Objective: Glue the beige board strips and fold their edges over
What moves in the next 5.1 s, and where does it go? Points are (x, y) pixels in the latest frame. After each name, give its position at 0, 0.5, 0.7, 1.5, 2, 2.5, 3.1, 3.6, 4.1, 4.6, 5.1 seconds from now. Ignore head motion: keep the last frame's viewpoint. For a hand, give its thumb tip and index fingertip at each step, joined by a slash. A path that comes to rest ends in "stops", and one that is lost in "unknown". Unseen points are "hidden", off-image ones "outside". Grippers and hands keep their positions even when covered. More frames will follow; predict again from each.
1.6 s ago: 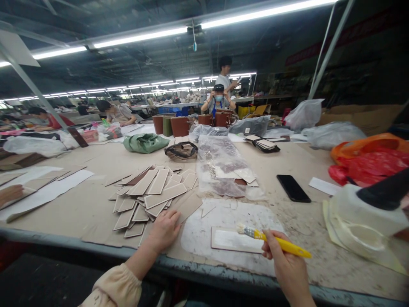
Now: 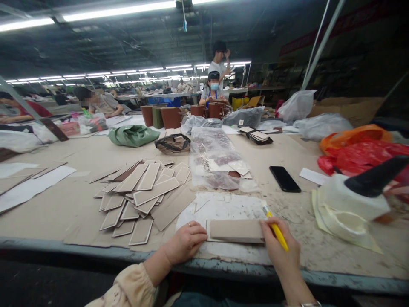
yellow glue brush: (276, 229) (270, 229) (270, 229) (269, 230) (269, 230) (268, 231) stops
right hand: (263, 221)/(266, 223) (258, 221)/(261, 223) (258, 221)/(261, 224) (259, 223)/(260, 225) stops

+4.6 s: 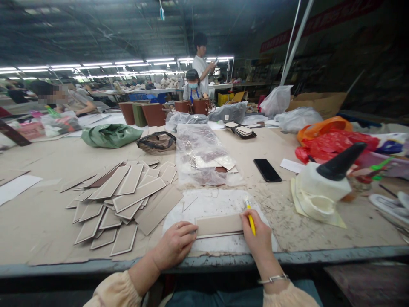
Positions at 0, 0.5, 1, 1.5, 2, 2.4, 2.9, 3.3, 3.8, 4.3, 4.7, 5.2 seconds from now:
yellow glue brush: (251, 220) (251, 220) (252, 221) (251, 219) (250, 220) (226, 227) (228, 227) (235, 227) (234, 226) (227, 232) (248, 224) (259, 225)
white-backed leather panel: (219, 226) (219, 226) (219, 226) (219, 226) (219, 226) (219, 226) (219, 226) (219, 226) (219, 226) (219, 226) (223, 226) (176, 210)
beige board strip: (219, 224) (219, 225) (220, 225) (220, 226) (219, 226) (219, 226) (219, 226) (219, 226) (219, 226) (219, 226) (222, 226) (176, 210)
left hand: (192, 240)/(198, 239) (193, 240)/(198, 240) (193, 239)/(198, 241) (194, 239)/(198, 240) (193, 239)/(199, 240) (193, 239)/(198, 240) (193, 238)/(199, 240) (192, 239)/(200, 238) (224, 256)/(221, 224) (208, 240)/(210, 223) (207, 239)/(207, 218) (171, 210)/(169, 217)
right hand: (244, 216)/(244, 217) (244, 216)/(244, 217) (244, 216)/(245, 218) (243, 216)/(244, 218) (243, 217)/(243, 217) (219, 230)/(219, 226) (219, 240)/(222, 227) (227, 233)/(229, 224) (229, 232)/(228, 223) (222, 242)/(222, 229) (239, 226)/(241, 219) (249, 227)/(250, 220)

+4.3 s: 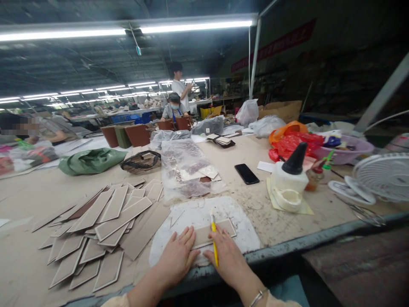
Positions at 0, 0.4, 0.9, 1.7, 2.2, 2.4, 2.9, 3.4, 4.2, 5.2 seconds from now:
yellow glue brush: (214, 240) (231, 227) (238, 226) (238, 225) (238, 224) (239, 224) (233, 228) (240, 234) (211, 234) (234, 227)
white-backed leather panel: (208, 235) (209, 234) (161, 227) (99, 209) stops
beige board strip: (208, 235) (209, 234) (161, 227) (99, 209) stops
white-backed leather panel: hidden hidden hidden (193, 195) (191, 195) (189, 198) (178, 225) (198, 240) stops
left hand: (196, 252)/(198, 235) (196, 251)/(195, 230) (156, 227)/(156, 236) (192, 202)/(187, 197) (190, 197)/(188, 195) (183, 204)/(184, 203) (165, 236)/(165, 238) (180, 240)/(181, 239) (179, 259)/(189, 256) (181, 259)/(188, 258)
right hand: (211, 251)/(209, 238) (223, 231)/(225, 224) (230, 230)/(231, 223) (228, 231)/(230, 222) unknown

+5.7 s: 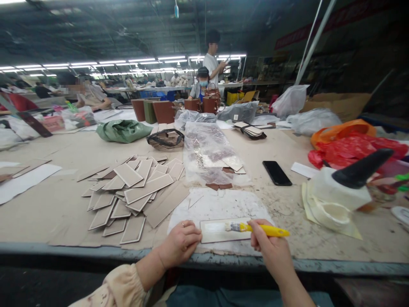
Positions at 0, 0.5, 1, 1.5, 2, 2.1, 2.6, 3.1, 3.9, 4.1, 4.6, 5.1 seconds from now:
yellow glue brush: (258, 229) (242, 229) (226, 227) (227, 229) (252, 229) (240, 231) (273, 228) (265, 224) (273, 229) (276, 228) (271, 227) (274, 226)
left hand: (198, 241)/(204, 242) (198, 241)/(204, 243) (199, 241)/(204, 242) (199, 241)/(203, 244) (199, 241)/(204, 244) (199, 241)/(204, 245) (199, 240)/(203, 245) (199, 241)/(202, 246) (199, 240)/(202, 246) (199, 240)/(201, 246) (197, 242)/(201, 246) (164, 219)/(167, 208)
right hand: (252, 222)/(250, 230) (238, 222)/(238, 229) (222, 219)/(221, 226) (226, 221)/(225, 228) (244, 222)/(244, 230) (240, 223)/(239, 231) (266, 221)/(266, 228) (258, 216)/(257, 225) (269, 221)/(268, 230) (270, 220)/(268, 228) (266, 220)/(265, 225) (263, 224)/(263, 216)

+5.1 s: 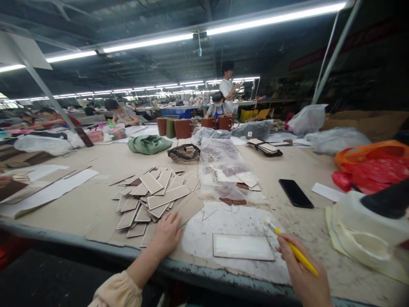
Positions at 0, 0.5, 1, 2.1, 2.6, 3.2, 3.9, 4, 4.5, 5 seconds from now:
yellow glue brush: (292, 247) (286, 250) (278, 252) (287, 245) (278, 243) (274, 243) stops
beige board strip: (188, 209) (186, 209) (200, 220) (246, 247) (241, 243) stops
left hand: (179, 228)/(183, 217) (172, 224)/(177, 214) (181, 229)/(186, 228) (212, 254)/(219, 256) stops
right hand: (280, 243)/(280, 236) (274, 247)/(272, 237) (267, 248)/(262, 239) (276, 240)/(275, 239) (266, 238)/(267, 236) (266, 239)/(265, 236) stops

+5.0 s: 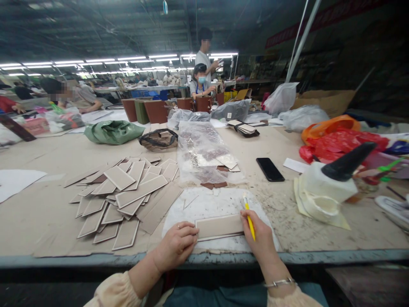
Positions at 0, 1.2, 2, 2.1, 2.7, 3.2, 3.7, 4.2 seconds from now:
yellow glue brush: (250, 220) (253, 219) (253, 220) (253, 220) (250, 219) (247, 219) (246, 219) (220, 235)
right hand: (245, 219)/(242, 216) (246, 217)/(245, 214) (246, 218)/(245, 215) (245, 217)/(244, 215) (245, 219)/(242, 216) (244, 219)/(240, 216) (243, 220)/(239, 216) (216, 240)/(213, 235)

